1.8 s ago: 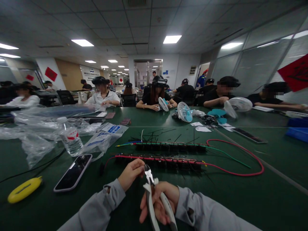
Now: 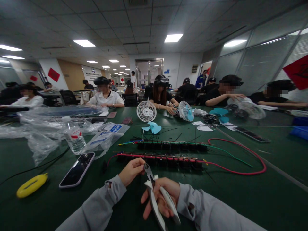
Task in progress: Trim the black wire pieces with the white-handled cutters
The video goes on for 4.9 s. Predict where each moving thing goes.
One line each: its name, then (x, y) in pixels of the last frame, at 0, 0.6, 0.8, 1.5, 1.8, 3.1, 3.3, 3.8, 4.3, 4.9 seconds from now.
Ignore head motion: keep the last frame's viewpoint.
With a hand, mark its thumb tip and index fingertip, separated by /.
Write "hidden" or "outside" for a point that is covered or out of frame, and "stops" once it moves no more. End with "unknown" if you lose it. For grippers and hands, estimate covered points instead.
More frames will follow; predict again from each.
right hand: (157, 189)/(142, 203) (155, 187)/(146, 203) (155, 188)/(149, 204) (156, 189)/(144, 204) (154, 190)/(144, 204) (155, 189)/(147, 204) (155, 188)/(149, 204) (158, 188)/(152, 203) (157, 188)/(151, 198) (152, 186)/(152, 195)

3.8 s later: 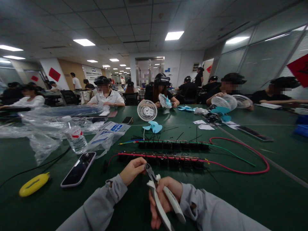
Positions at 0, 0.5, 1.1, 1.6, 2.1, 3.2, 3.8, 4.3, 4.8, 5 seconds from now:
right hand: (160, 188)/(154, 203) (159, 187)/(153, 198) (154, 186)/(154, 195) (153, 184)/(153, 195) (152, 184)/(152, 195) (156, 183)/(151, 198) (157, 185)/(149, 200) (158, 184)/(146, 204) (155, 184)/(148, 203) (155, 184)/(148, 203)

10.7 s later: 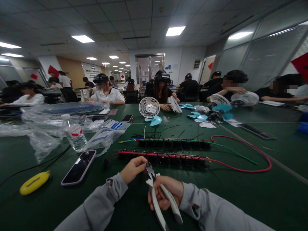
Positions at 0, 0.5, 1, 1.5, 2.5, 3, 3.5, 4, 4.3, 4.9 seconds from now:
white-handled cutters: (155, 184) (157, 183) (156, 182) (156, 181) (157, 180) (156, 180) (157, 180) (157, 179) (159, 176) (159, 179)
short black wire piece: (146, 164) (147, 164) (147, 163) (145, 162) (145, 162) (146, 162) (146, 161) (145, 160) (142, 154) (143, 156)
left hand: (148, 165)/(147, 166) (148, 165)/(147, 166) (147, 164)/(147, 165) (147, 163)/(147, 163) (148, 163)/(147, 164) (148, 163)/(148, 164) (147, 161)/(146, 163) (147, 161)/(146, 162) (141, 153)/(141, 155) (140, 154)/(141, 156)
right hand: (155, 184)/(150, 200) (156, 183)/(153, 201) (159, 184)/(154, 197) (158, 185)/(154, 191) (156, 182)/(153, 191) (157, 182)/(152, 191) (159, 181)/(145, 192) (157, 180)/(152, 191) (160, 176)/(151, 188) (161, 178)/(150, 196)

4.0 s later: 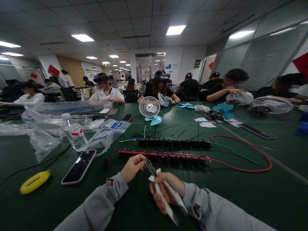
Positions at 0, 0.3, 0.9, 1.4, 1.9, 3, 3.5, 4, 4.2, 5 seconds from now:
short black wire piece: (146, 160) (142, 154) (143, 156) (145, 159) stops
left hand: (148, 161)/(146, 162) (141, 153)/(142, 155) (140, 153)/(142, 155) (144, 158)/(144, 157) (146, 160)/(143, 158) (145, 160)/(141, 158) (145, 159)/(141, 158) (145, 159)/(141, 158) (145, 159)/(140, 158) (144, 159)/(143, 156)
right hand: (157, 180)/(152, 191) (161, 176)/(151, 188) (162, 177)/(151, 196) (163, 181)/(152, 203) (160, 187)/(150, 205) (157, 187)/(146, 203) stops

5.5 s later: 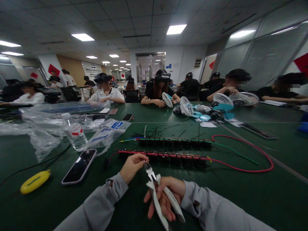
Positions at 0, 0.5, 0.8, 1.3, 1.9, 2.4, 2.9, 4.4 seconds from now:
left hand: (147, 162)/(147, 159) (148, 163)/(148, 163) stops
right hand: (160, 188)/(146, 202) (161, 184)/(145, 200) (161, 183)/(146, 199) (161, 184)/(146, 199) (157, 184)/(148, 203) (156, 176)/(154, 200) (156, 184)/(153, 195) (160, 189)/(146, 196)

